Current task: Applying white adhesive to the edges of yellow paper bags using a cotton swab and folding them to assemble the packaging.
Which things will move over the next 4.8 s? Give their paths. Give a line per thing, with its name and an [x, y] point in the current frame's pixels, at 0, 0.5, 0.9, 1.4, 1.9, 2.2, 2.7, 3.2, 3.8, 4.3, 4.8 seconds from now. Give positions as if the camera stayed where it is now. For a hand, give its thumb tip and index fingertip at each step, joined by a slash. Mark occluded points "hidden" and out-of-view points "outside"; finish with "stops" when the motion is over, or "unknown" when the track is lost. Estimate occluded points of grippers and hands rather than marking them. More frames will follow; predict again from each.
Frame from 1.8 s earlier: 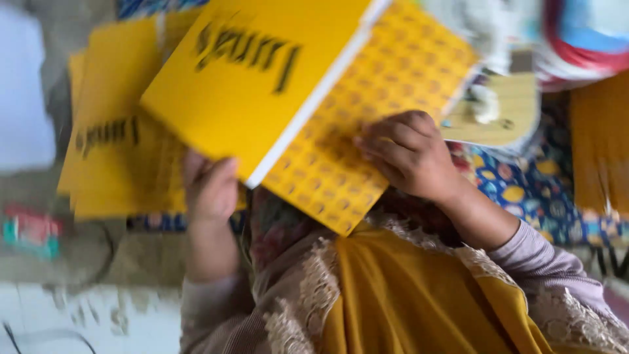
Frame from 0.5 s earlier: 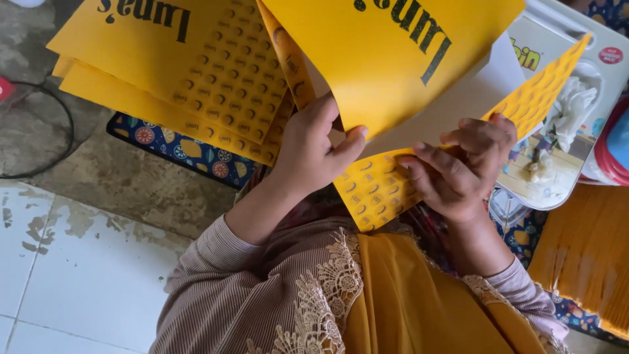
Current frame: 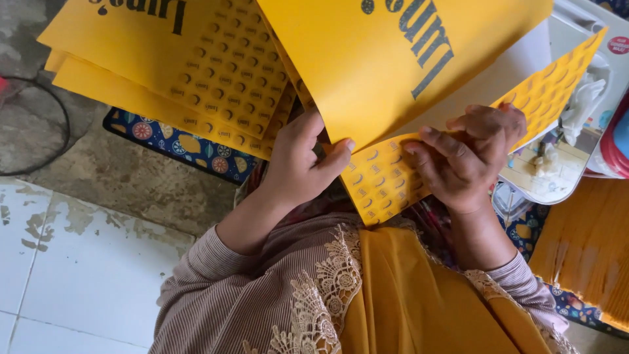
yellow Luna's paper bag: [418, 79] [426, 75] [436, 64] [434, 64] [433, 66] [434, 67] [434, 68] [436, 67] [446, 70] stops
left hand: [347, 144]/[344, 121] [347, 140]/[345, 103] [341, 94]/[354, 75] [340, 98]/[345, 80] [352, 127]/[343, 80] [347, 125]/[340, 79] [348, 126]/[340, 80] [350, 127]/[340, 76] [361, 118]/[345, 52] [353, 116]/[341, 54] [354, 113]/[342, 54]
right hand: [402, 144]/[423, 130] [405, 133]/[423, 119] [402, 108]/[421, 91] [399, 110]/[414, 86] [397, 110]/[413, 88] [400, 116]/[412, 88] [400, 119]/[413, 90] [400, 121]/[413, 92] [397, 118]/[416, 94] stops

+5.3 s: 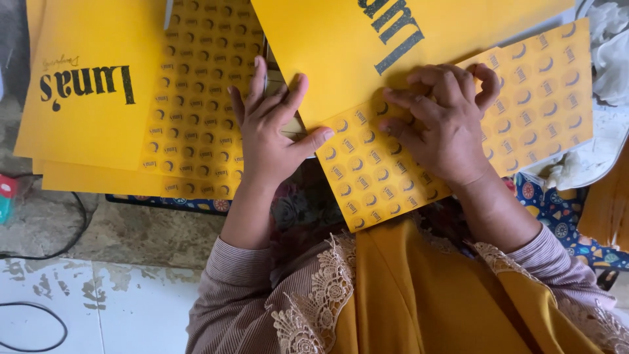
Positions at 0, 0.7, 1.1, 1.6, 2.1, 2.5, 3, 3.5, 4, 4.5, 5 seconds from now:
right hand: [381, 121]/[387, 93] [391, 123]/[388, 90] [392, 126]/[390, 92] [392, 126]/[390, 91] [392, 126]/[390, 92] [392, 126]/[390, 91] [392, 126]/[389, 94] [389, 129]/[386, 95] [386, 131]/[392, 83] [384, 131]/[397, 80] [392, 130]/[406, 77]

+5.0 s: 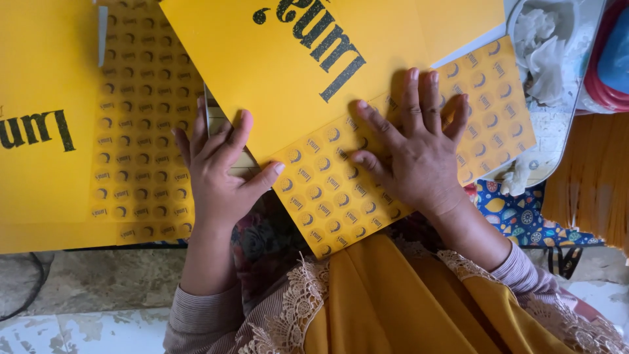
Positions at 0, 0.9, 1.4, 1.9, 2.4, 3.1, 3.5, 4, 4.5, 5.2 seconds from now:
right hand: [352, 156]/[361, 99] [363, 144]/[374, 92] [363, 147]/[346, 111] [352, 149]/[332, 113] [316, 161]/[290, 136] [323, 173]/[331, 117] [323, 165]/[353, 106] [335, 181]/[354, 115] stops

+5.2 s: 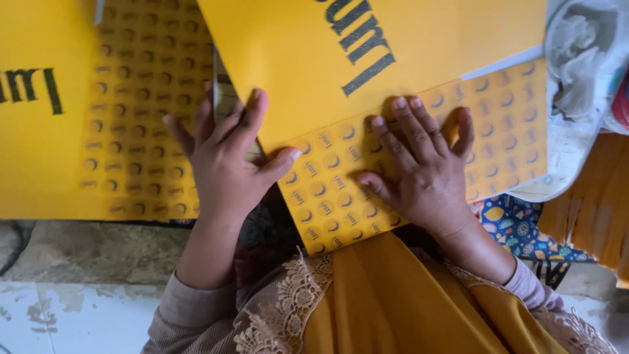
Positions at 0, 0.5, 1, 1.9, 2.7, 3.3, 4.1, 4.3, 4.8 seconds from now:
yellow Luna's paper bag: [378, 81] [378, 81] [378, 82] [378, 83] [374, 88] [379, 86] [379, 88] [377, 89] [389, 89]
left hand: [300, 144]/[262, 95] [301, 154]/[263, 95] [304, 149]/[267, 94] [304, 152]/[264, 98] [390, 149]/[396, 76] [393, 111]/[398, 73] [394, 118]/[396, 79] [396, 118]/[396, 79] [398, 123]/[397, 84]
right hand: [353, 174]/[374, 115] [352, 173]/[375, 116] [354, 173]/[375, 118] [377, 160]/[398, 111] [379, 165]/[394, 121] [383, 165]/[398, 120] [426, 146]/[439, 105] [422, 145]/[452, 99] [421, 147]/[445, 100]

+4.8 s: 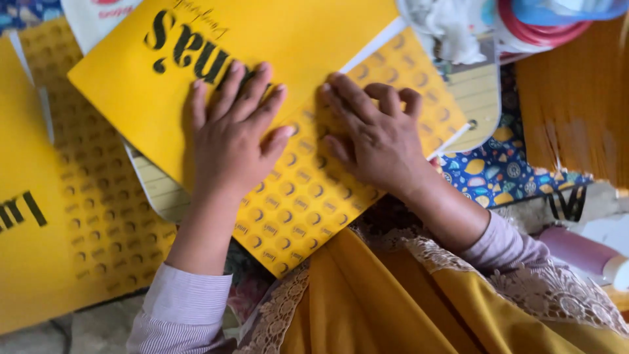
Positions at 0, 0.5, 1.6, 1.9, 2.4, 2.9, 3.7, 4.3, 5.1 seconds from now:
yellow Luna's paper bag: [270, 98] [285, 85] [273, 116] [258, 108] [262, 106] [266, 107] [276, 109] [260, 110] [246, 111]
small crumpled white wad: hidden [511, 151] [383, 100] [336, 81] [320, 92] [329, 91] [342, 91] [301, 110] [244, 135]
left hand: [291, 125]/[281, 90] [294, 119]/[283, 82] [298, 133]/[286, 97] [291, 130]/[280, 90] [292, 135]/[276, 89] [298, 143]/[265, 73] [307, 146]/[262, 72] [295, 139]/[243, 77] [222, 196]/[161, 146]
right hand: [325, 138]/[325, 88] [496, 152]/[491, 150] [305, 126]/[300, 124] [343, 74]/[337, 74] [327, 97]/[320, 96] [292, 133]/[282, 129] [352, 86]/[346, 86] [262, 159]/[251, 156] [254, 142]/[247, 144]

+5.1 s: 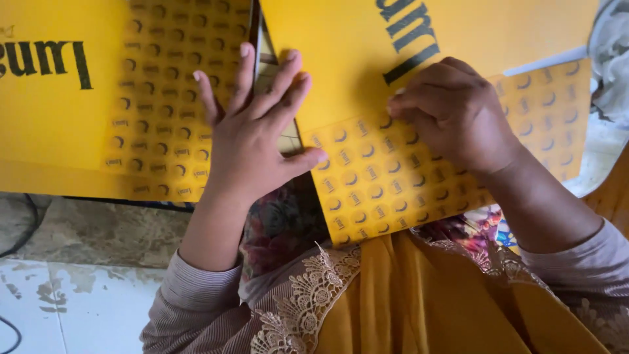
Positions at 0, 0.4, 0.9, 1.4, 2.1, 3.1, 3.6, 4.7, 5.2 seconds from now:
small crumpled white wad: [397, 94] [386, 94] [365, 101] [343, 108] [477, 92] [360, 108] [485, 84] [364, 107] [514, 73]
left hand: [337, 146]/[310, 72] [328, 150]/[309, 72] [319, 140]/[310, 78] [330, 151]/[306, 77] [328, 150]/[310, 77] [330, 150]/[310, 77] [331, 152]/[312, 77] stops
right hand: [401, 105]/[397, 104] [384, 108]/[383, 106] [303, 138]/[297, 132] [350, 123]/[341, 120] [487, 91]/[481, 89] [369, 122]/[357, 116] [491, 90]/[484, 89] [369, 119]/[364, 119] [514, 83]/[504, 83]

